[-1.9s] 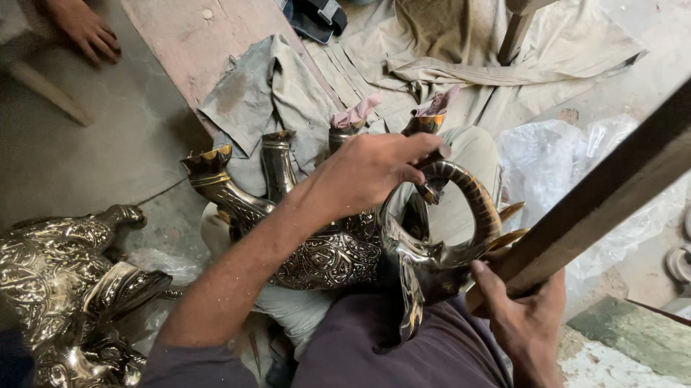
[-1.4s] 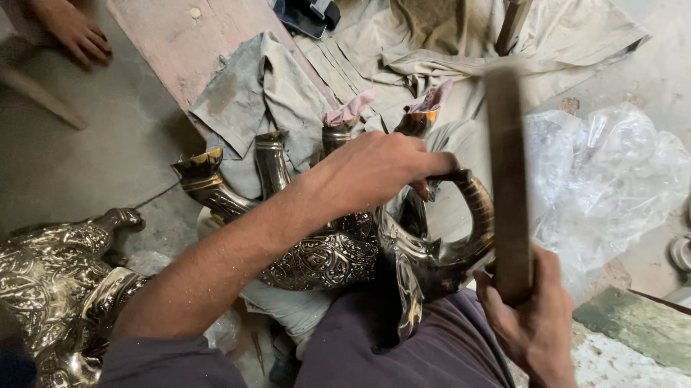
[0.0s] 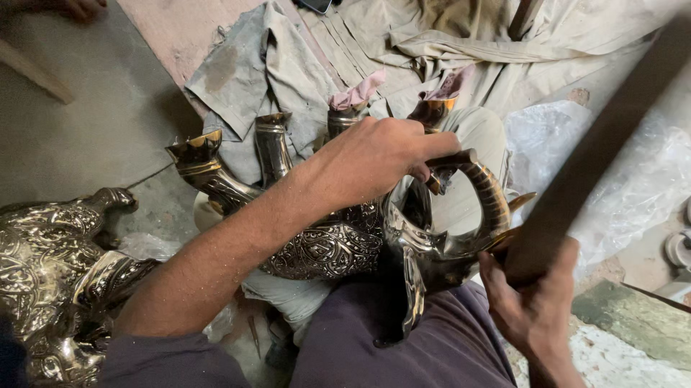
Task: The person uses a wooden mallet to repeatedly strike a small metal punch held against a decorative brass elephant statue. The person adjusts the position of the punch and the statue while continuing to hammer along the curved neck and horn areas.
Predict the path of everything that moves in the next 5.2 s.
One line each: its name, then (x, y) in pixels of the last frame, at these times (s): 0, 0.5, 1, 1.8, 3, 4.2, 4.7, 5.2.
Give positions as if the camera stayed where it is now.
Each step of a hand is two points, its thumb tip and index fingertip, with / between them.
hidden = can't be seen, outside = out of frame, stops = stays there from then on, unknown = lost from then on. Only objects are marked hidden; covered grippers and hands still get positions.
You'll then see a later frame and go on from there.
wooden mallet stick: (599, 151) (497, 160) (533, 148) (484, 144) (502, 148) (501, 126) (483, 150) (521, 182)
small metal punch: (453, 160) (445, 162) (446, 155) (430, 152) (412, 143) (399, 138) (408, 148) (429, 156)
left hand: (421, 162)/(451, 147) (417, 154)/(447, 148) (418, 161)/(433, 147) (414, 167)/(427, 138) (396, 156)/(406, 137) (400, 157)/(394, 139) (402, 166)/(402, 141) (400, 162)/(421, 146)
right hand: (493, 260)/(539, 226) (497, 264)/(539, 229) (515, 260)/(546, 222) (520, 251)/(549, 205) (524, 242)/(550, 192) (518, 208)/(539, 163) (524, 223)/(521, 191) (521, 253)/(539, 214)

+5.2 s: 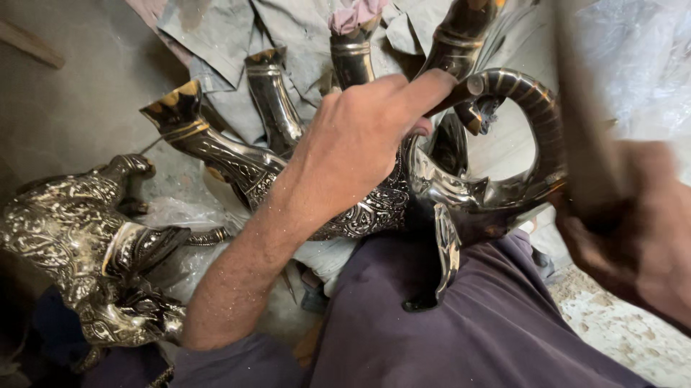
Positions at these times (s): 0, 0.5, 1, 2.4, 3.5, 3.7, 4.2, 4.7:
wooden mallet stick: (583, 113) (609, 91) (509, 80) (494, 34) (403, 54) (391, 55) (557, 68) (483, 138)
small metal punch: (456, 95) (450, 92) (435, 103) (394, 100) (371, 119) (366, 117) (409, 143) (415, 165)
left hand: (416, 105)/(445, 81) (423, 116)/(440, 81) (418, 119)/(431, 85) (401, 131)/(390, 98) (387, 143)/(376, 116) (385, 146)/(371, 125) (394, 152)/(413, 136) (381, 157)/(424, 146)
right hand: (573, 205)/(604, 155) (582, 199)/(623, 145) (579, 197)/(613, 142) (620, 143)/(632, 98) (578, 129)/(577, 73) (564, 124)/(564, 71) (544, 204)/(589, 163) (548, 235)/(595, 212)

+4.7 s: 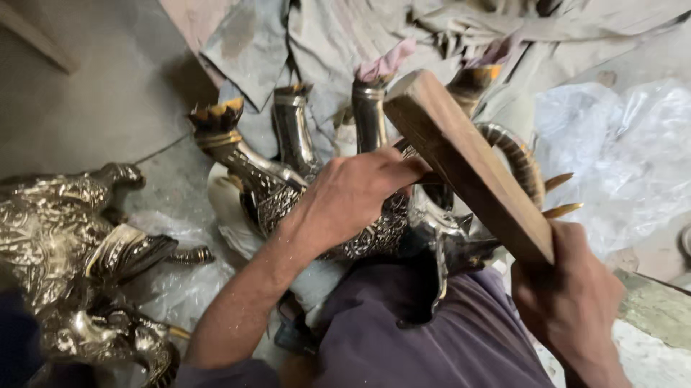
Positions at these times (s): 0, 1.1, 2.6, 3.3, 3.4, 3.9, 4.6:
wooden mallet stick: (473, 170) (476, 146) (446, 134) (433, 117) (425, 159) (581, 74) (554, 179)
small metal punch: (426, 178) (400, 160) (380, 169) (378, 172) (377, 180) (351, 158) (457, 176)
left hand: (397, 171)/(437, 162) (404, 171)/(402, 142) (393, 179)/(382, 162) (385, 184)/(379, 166) (385, 186)/(381, 163) (372, 174)/(364, 161) (435, 187)/(463, 162)
right hand: (526, 253)/(562, 232) (568, 205)/(582, 177) (568, 181)/(570, 147) (549, 190)/(557, 160) (556, 187)/(556, 165) (574, 188)/(622, 162) (511, 264)/(541, 232)

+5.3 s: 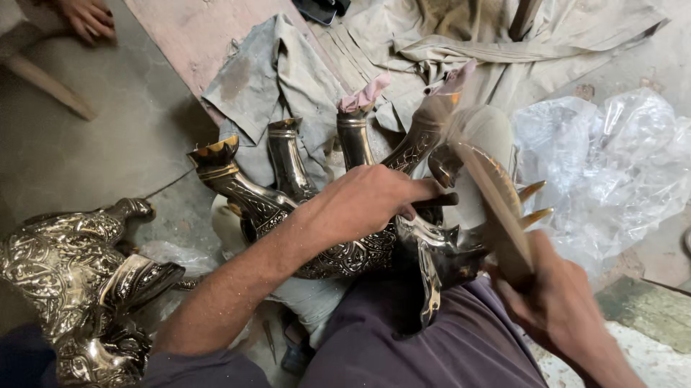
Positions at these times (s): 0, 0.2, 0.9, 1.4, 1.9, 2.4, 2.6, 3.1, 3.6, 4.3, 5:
wooden mallet stick: (491, 199) (476, 190) (524, 197) (495, 202) (507, 188) (472, 193) (470, 198) (562, 78) (552, 80) (495, 134) (583, 92)
small metal punch: (437, 200) (435, 202) (428, 202) (427, 204) (419, 204) (424, 205) (422, 206) (356, 176) (362, 179) (369, 197) (384, 187)
left hand: (399, 200)/(441, 194) (405, 204)/(441, 192) (403, 206)/(432, 191) (403, 211)/(430, 192) (404, 210)/(421, 190) (393, 203)/(422, 191) (387, 199)/(418, 193) (373, 195)/(357, 166) (376, 198)/(364, 176) (382, 199)/(370, 168) (389, 201)/(378, 176)
right hand: (503, 271)/(528, 241) (508, 266)/(523, 245) (493, 264)/(525, 253) (508, 272)/(541, 243) (509, 269)/(541, 248) (502, 283)/(527, 258) (506, 284)/(524, 251) (565, 209)/(586, 189) (555, 160)/(573, 141) (554, 153)/(573, 138) (555, 150)/(574, 139)

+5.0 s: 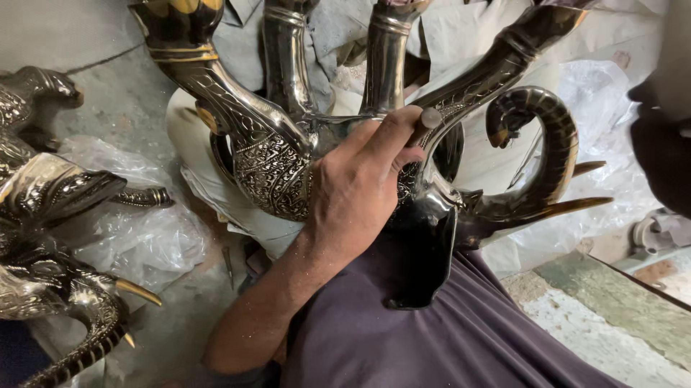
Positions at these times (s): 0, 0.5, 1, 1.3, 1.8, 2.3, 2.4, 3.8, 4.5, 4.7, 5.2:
wooden mallet stick: (672, 54) (655, 62) (550, 141) (582, 124) (673, 78) (630, 69) outside outside (535, 128) (549, 110) (672, 99)
small metal punch: (422, 128) (410, 133) (416, 141) (312, 111) (485, 73) (487, 81) (490, 79) (495, 85) stops
brass elephant statue with curled trunk: (387, 189) (387, 189) (387, 189) (381, 185) (422, 171) (408, 177) stops
left hand: (422, 150)/(419, 112) (417, 151)/(415, 114) (400, 146)/(409, 122) (353, 129)/(326, 96) (499, 99)/(518, 52) (485, 103)/(516, 65) (486, 103)/(512, 60) (492, 110)/(519, 66) (485, 109)/(513, 66) (482, 108)/(505, 74) (488, 114)/(516, 67)
right hand: (607, 122)/(634, 113) (611, 127)/(634, 123) (616, 149)/(634, 151) (615, 167)/(629, 171) (626, 131)/outside (621, 109)/(652, 74) (621, 110)/(650, 78) (635, 100)/(647, 62) (599, 129)/(606, 105) (594, 128)/(601, 108) (614, 139)/(650, 81)

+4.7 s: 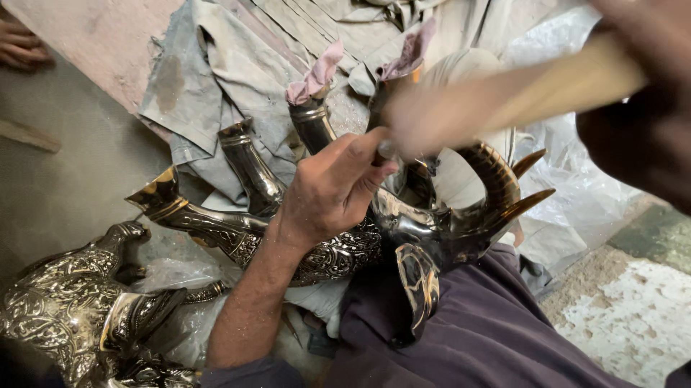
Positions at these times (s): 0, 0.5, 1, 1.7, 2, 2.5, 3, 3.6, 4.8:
wooden mallet stick: (513, 99) (606, 75) (654, 81) (511, 149) (487, 90) (374, 172) (380, 186) (406, 135) (408, 120)
small metal punch: (383, 152) (387, 152) (381, 167) (368, 177) (333, 197) (334, 205) (337, 213) (344, 202) (351, 201)
brass elephant statue with curled trunk: (345, 244) (345, 244) (345, 244) (345, 244) (350, 250) (358, 263) (355, 263) (344, 265) (344, 265)
left hand: (390, 169)/(389, 142) (397, 172)/(396, 133) (394, 178)/(388, 152) (382, 187)/(373, 162) (363, 196)/(348, 186) (361, 202)/(342, 179) (363, 200)/(350, 178) (364, 207)/(349, 180) (372, 212)/(363, 193)
right hand: (570, 101)/(568, 80) (564, 129)/(572, 66) (558, 137)/(578, 81) (559, 155)/(556, 113) (553, 165)/(595, 98) (518, 183)/(518, 148) (515, 194)/(529, 161) (494, 207)/(513, 189) (501, 207)/(522, 193)

